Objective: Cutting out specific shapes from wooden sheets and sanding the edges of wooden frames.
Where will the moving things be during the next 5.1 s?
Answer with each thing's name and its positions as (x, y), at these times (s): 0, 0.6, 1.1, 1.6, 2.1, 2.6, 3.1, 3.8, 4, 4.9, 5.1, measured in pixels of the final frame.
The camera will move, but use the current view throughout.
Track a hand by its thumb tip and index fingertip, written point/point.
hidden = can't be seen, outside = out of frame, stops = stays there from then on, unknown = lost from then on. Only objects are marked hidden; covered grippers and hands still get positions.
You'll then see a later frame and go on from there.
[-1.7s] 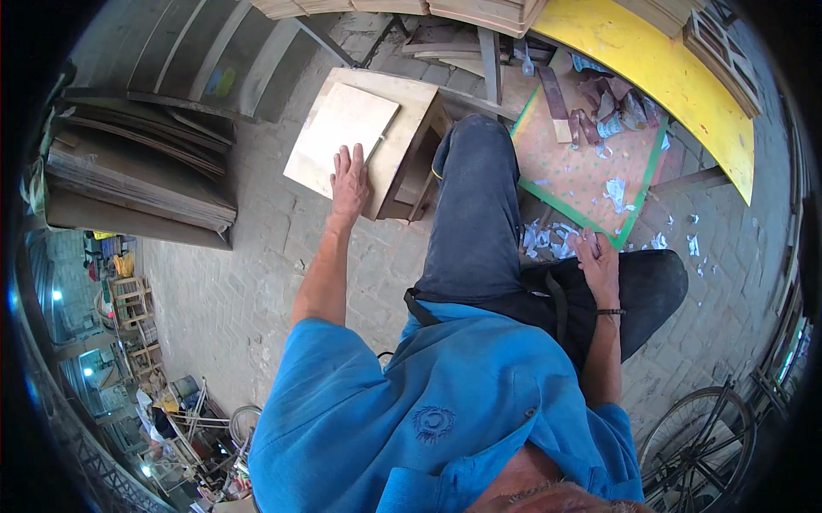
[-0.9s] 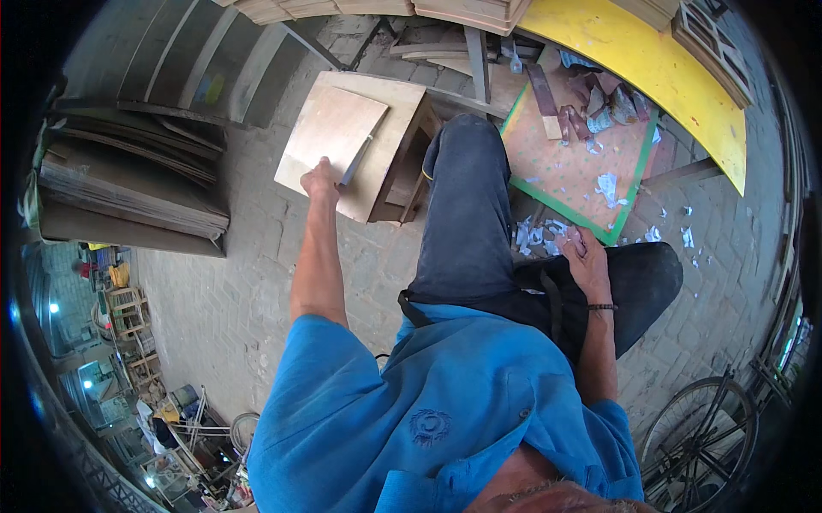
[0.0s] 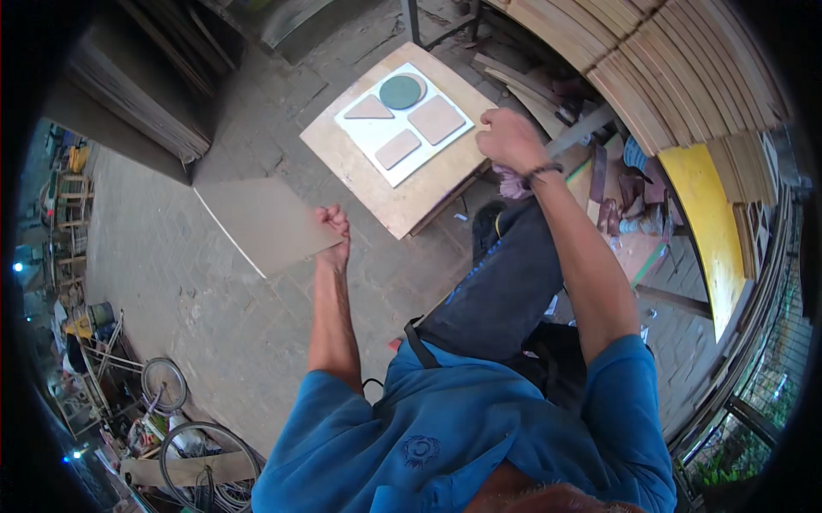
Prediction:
plain square wooden sheet: (267, 224) (310, 190) (300, 195) (311, 164) (350, 159) (344, 151) hidden hidden hidden hidden hidden
white shape puzzle board with pieces: (403, 124) (404, 126) (409, 129) (423, 104) (407, 124) (403, 139) (399, 140) (396, 120) stops
pink cloth rag: (511, 182) (475, 178) (478, 166) (494, 149) (484, 158) (478, 171) (476, 177) (469, 159) (465, 162) hidden hidden
left hand: (317, 209)/(322, 216) (351, 181)/(361, 196) (350, 186)/(356, 204) (286, 206)/(298, 198) (338, 173)/(355, 172) (359, 162)/(366, 159) (365, 162)/(369, 158) (364, 155)/(370, 154) (364, 149)/(369, 147) (415, 235)/(412, 215) (459, 264)/(466, 247)
right hand: (487, 135)/(490, 128) (452, 131)/(470, 129) (471, 125)/(465, 125) (495, 105)/(485, 107) (480, 113)/(470, 114) (467, 131)/(461, 136) (464, 129)/(461, 137) (470, 124)/(454, 106) (465, 120)/(456, 104) (445, 148)/(445, 148) (439, 144)/(441, 143)

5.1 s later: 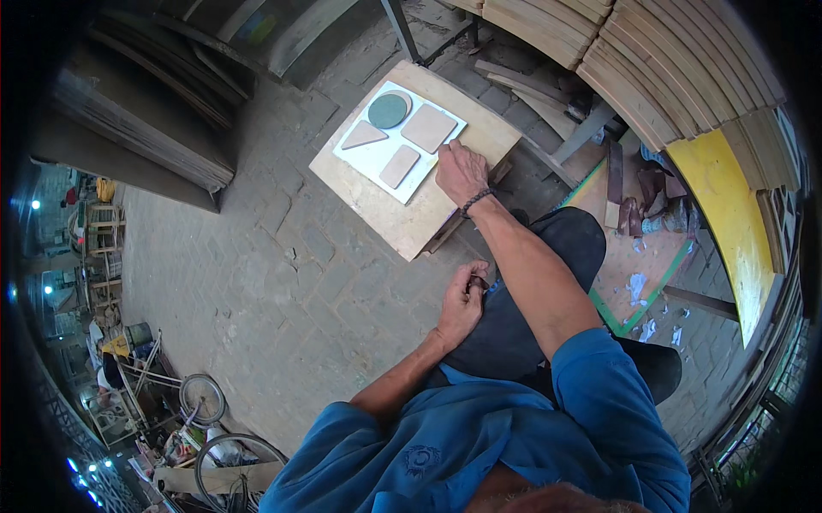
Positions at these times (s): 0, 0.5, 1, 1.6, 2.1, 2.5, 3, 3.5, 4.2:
pink cloth rag: hidden (471, 201) (627, 288) (598, 330) (588, 290) (575, 298) (574, 311) (656, 332) (707, 133)
left hand: (472, 281)/(479, 264) (463, 263)/(473, 251) (497, 279)/(509, 267) (591, 320)/(585, 321) (571, 282)/(572, 278) (584, 291)/(586, 292) (573, 269)/(573, 268) (572, 302)/(574, 297) (575, 335)/(578, 323)
right hand: (445, 160)/(447, 159) (464, 156)/(467, 163) (638, 237)/(631, 233) (617, 311)/(617, 307) (616, 297)/(615, 300) (575, 309)/(585, 290) (592, 303)/(587, 310) (662, 338)/(672, 309) (686, 115)/(693, 112)

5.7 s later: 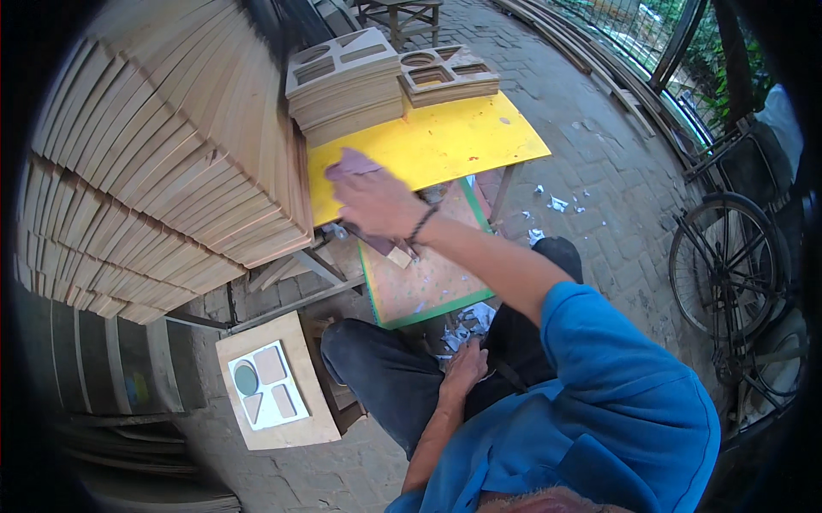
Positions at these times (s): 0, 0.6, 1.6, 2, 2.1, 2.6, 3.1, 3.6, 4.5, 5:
pink cloth rag: (355, 165) (600, 177) (549, 155) (508, 120) (497, 126) (364, 183) (520, 194) (453, 261) (406, 282) (401, 333)
left hand: (485, 353)/(476, 344) (482, 354)/(473, 345) (483, 355)/(474, 348) (489, 354)/(480, 348) (490, 352)/(480, 346) (490, 353)/(480, 347) (454, 294)/(450, 283) (376, 260)/(369, 254) (366, 285)/(357, 277) (363, 292)/(354, 285)
right hand: (349, 210)/(347, 190) (609, 152)/(600, 161) (537, 126)/(538, 129) (512, 127)/(515, 113) (496, 139)/(498, 126) (385, 200)/(369, 187) (525, 197)/(522, 188) (453, 285)/(440, 276) (415, 298)/(405, 285) (416, 343)/(403, 345)

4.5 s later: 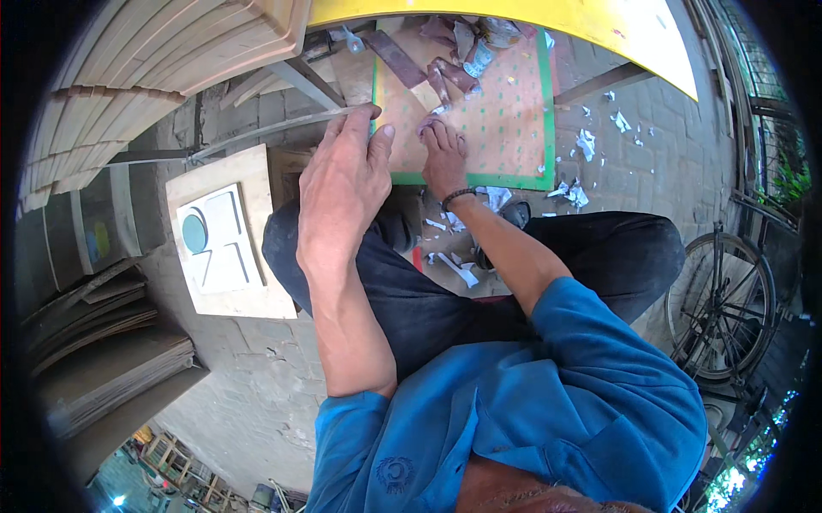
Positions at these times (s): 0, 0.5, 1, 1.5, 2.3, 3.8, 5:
pink cloth rag: (430, 126) (403, 186) (544, 118) (533, 106) (539, 101) (451, 126) (500, 115)
left hand: (385, 131)/(372, 112) (376, 140)/(364, 123) (402, 134)/(390, 119) (414, 142)/(401, 126) (424, 142)/(408, 124) (338, 137)/(337, 131) (360, 146)/(353, 133)
right hand: (435, 148)/(428, 128) (417, 203)/(400, 201) (537, 128)/(531, 113) (538, 116)/(532, 107) (530, 110)/(534, 103) (452, 144)/(448, 127) (503, 135)/(506, 121)

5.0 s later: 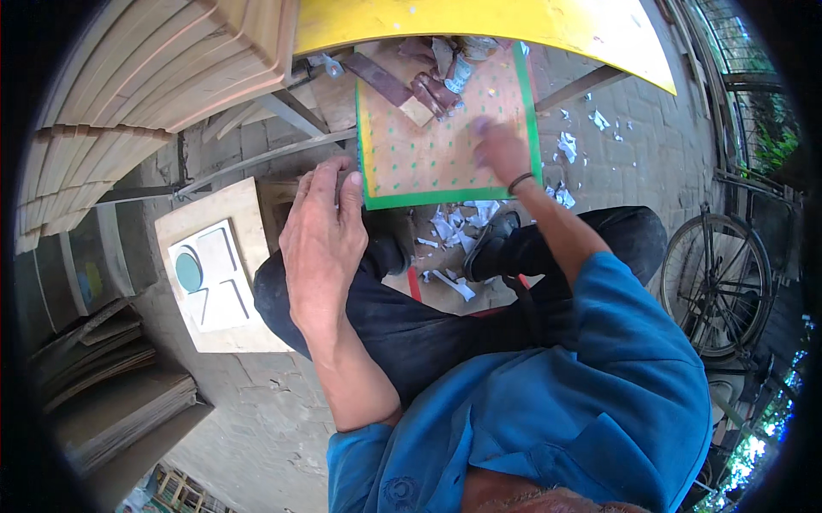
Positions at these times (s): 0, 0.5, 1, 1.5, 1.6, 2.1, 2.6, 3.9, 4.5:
pink cloth rag: (482, 128) (465, 120) (495, 155) (523, 193) (494, 248) (474, 177) (503, 235) (576, 206) (523, 215)
left hand: (353, 176)/(344, 163) (371, 174)/(361, 162) (381, 169)/(367, 158) (402, 172)/(389, 157) (403, 173)/(390, 159) (387, 170)/(372, 158) (399, 176)/(383, 160) (529, 194)/(510, 169) (511, 176)/(522, 186)
right hand: (486, 148)/(488, 134) (483, 128)/(476, 117) (516, 71)/(516, 53) (529, 213)/(514, 203) (513, 247)/(495, 244) (459, 205)/(451, 190) (497, 203)/(488, 204) (624, 176)/(613, 162) (547, 263)/(558, 231)

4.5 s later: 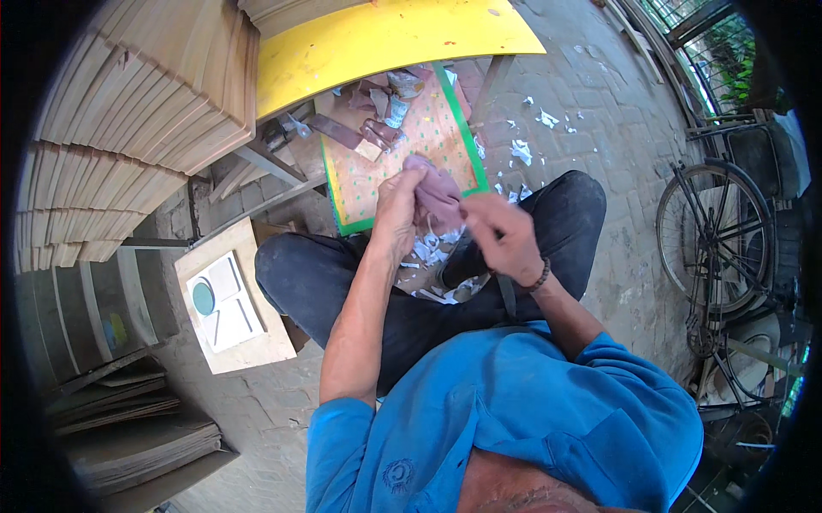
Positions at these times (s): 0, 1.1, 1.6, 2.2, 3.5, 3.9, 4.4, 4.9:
pink cloth rag: (435, 195) (487, 3) (271, 50) (501, 3) (621, 113) (399, 27) (547, 109) (493, 44)
left hand: (418, 169)/(431, 175) (436, 182)/(438, 178) (446, 189)/(446, 183) (427, 190)/(428, 187) (442, 201)/(439, 194) (452, 210)/(444, 201) (435, 218)/(424, 204) (432, 220)/(419, 213)
right hand: (468, 229)/(467, 199) (484, 13)/outside (284, 65)/(275, 43) (509, 11)/(507, 4) (609, 88)/(612, 94) (409, 28)/(402, 16) (558, 80)/(547, 94) (504, 65)/(501, 40)

